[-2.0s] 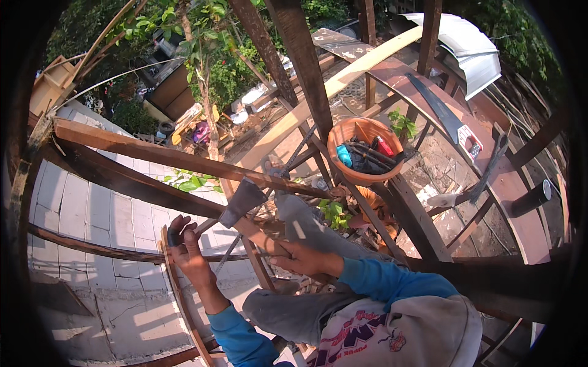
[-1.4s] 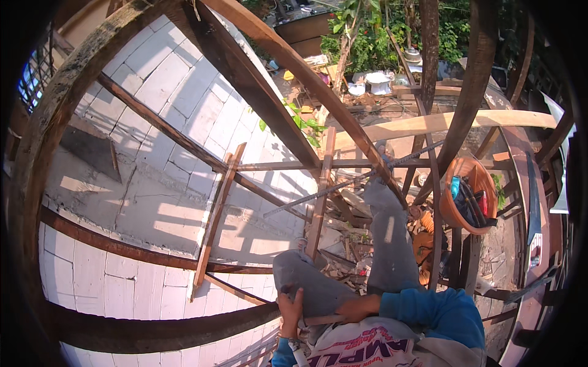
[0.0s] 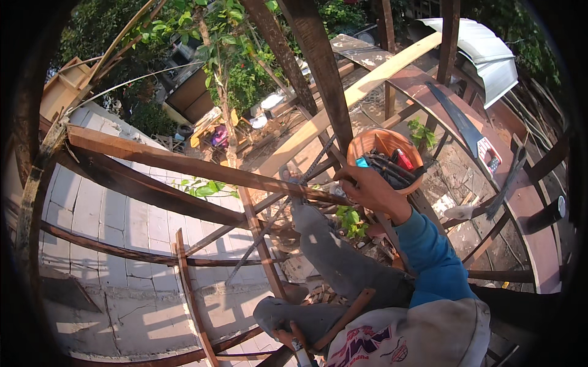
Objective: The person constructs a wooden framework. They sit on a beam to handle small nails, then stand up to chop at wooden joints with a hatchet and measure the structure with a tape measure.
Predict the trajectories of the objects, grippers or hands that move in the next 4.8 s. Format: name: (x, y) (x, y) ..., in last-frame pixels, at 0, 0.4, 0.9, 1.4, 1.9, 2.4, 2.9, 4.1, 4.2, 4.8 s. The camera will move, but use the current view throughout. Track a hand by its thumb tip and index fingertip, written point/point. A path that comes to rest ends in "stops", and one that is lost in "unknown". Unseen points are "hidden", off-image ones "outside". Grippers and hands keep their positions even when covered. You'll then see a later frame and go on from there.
turquoise tape measure: (362, 163) (363, 165) (381, 151) (273, 270) (250, 261) (266, 286) (277, 301) (140, 281) stops
left hand: (292, 324)/(282, 326) (288, 314)/(280, 315) (284, 295)/(273, 292) (259, 271)/(255, 255) (245, 269)/(238, 258) (251, 282)/(250, 275) (182, 285)/(176, 283) unknown
right hand: (341, 187)/(339, 181) (362, 169)/(367, 158) (387, 149)/(379, 143) (276, 275)/(259, 258) (248, 249)/(242, 238) (265, 276)/(247, 264) (277, 285)/(265, 286) (117, 262)/(124, 274) stops

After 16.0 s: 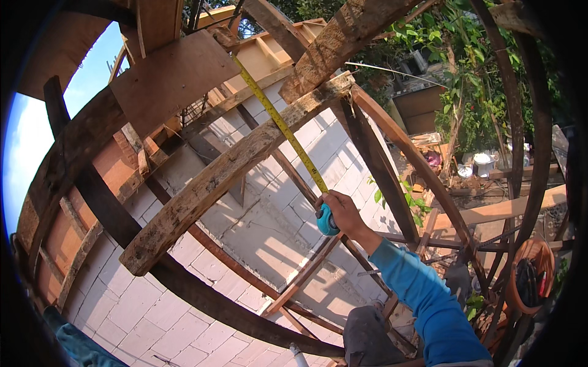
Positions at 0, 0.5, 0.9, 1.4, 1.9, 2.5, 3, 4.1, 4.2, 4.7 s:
hatchet with wooden handle: hidden hidden (396, 364) (396, 364) (396, 364) (383, 347) (431, 165) (433, 120) (441, 128) (386, 116)
turquoise tape measure: (327, 220) (326, 224) (397, 276) (529, 274) (513, 280) stops
right hand: (325, 195)/(319, 206) (327, 199)/(321, 210) (394, 256)/(392, 243) (534, 254)/(537, 256) (444, 314)/(451, 302) (404, 357)/(406, 349) (433, 202)/(432, 192) (409, 132)/(408, 136) (398, 128)/(397, 132) (388, 131)/(389, 135)

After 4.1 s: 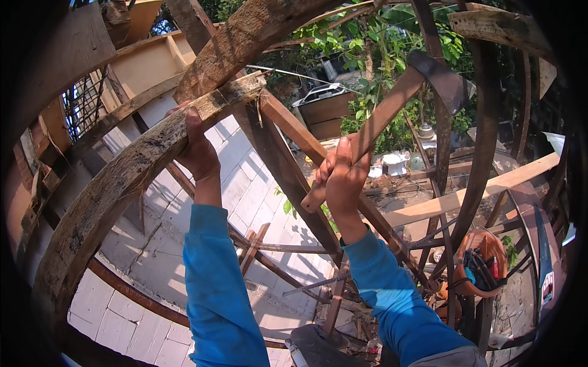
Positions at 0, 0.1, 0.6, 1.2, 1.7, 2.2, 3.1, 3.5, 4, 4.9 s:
hatchet with wooden handle: (377, 123) (385, 132) (308, 118) (346, 121) (402, 134) (425, 165) (425, 161) (441, 157) (403, 154) (389, 142)
right hand: (338, 138)/(335, 143) (322, 133)/(319, 138) (307, 137)/(307, 142) (328, 144)/(328, 147) (358, 143)/(356, 147) (387, 141)/(369, 152) (377, 130)/(361, 141) (396, 129)/(381, 140) (342, 128)/(333, 142) (339, 120)/(327, 136)

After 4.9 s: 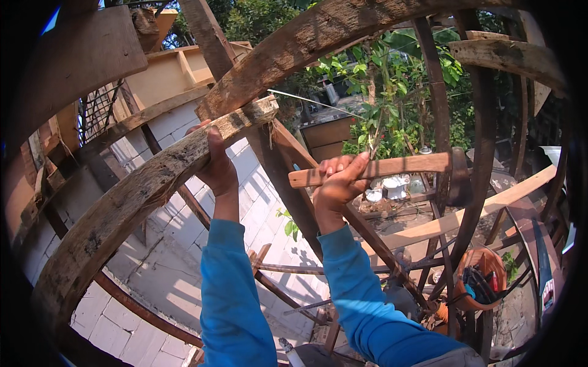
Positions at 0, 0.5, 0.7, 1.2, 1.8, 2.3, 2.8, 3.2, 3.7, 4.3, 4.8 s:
hatchet with wooden handle: (388, 167) (286, 153) (374, 150) (406, 169) (282, 152) (300, 163) (296, 154) (290, 155) (306, 154) (410, 161) (413, 176)
right hand: (342, 148)/(332, 163) (305, 168)/(304, 174) (354, 164)/(349, 178) (369, 163)/(355, 177) (309, 162)/(306, 171) (298, 172)/(300, 181) (293, 174)/(297, 190) (291, 172)/(294, 186) (296, 176)/(300, 192) (368, 154)/(356, 170) (372, 154)/(354, 168)

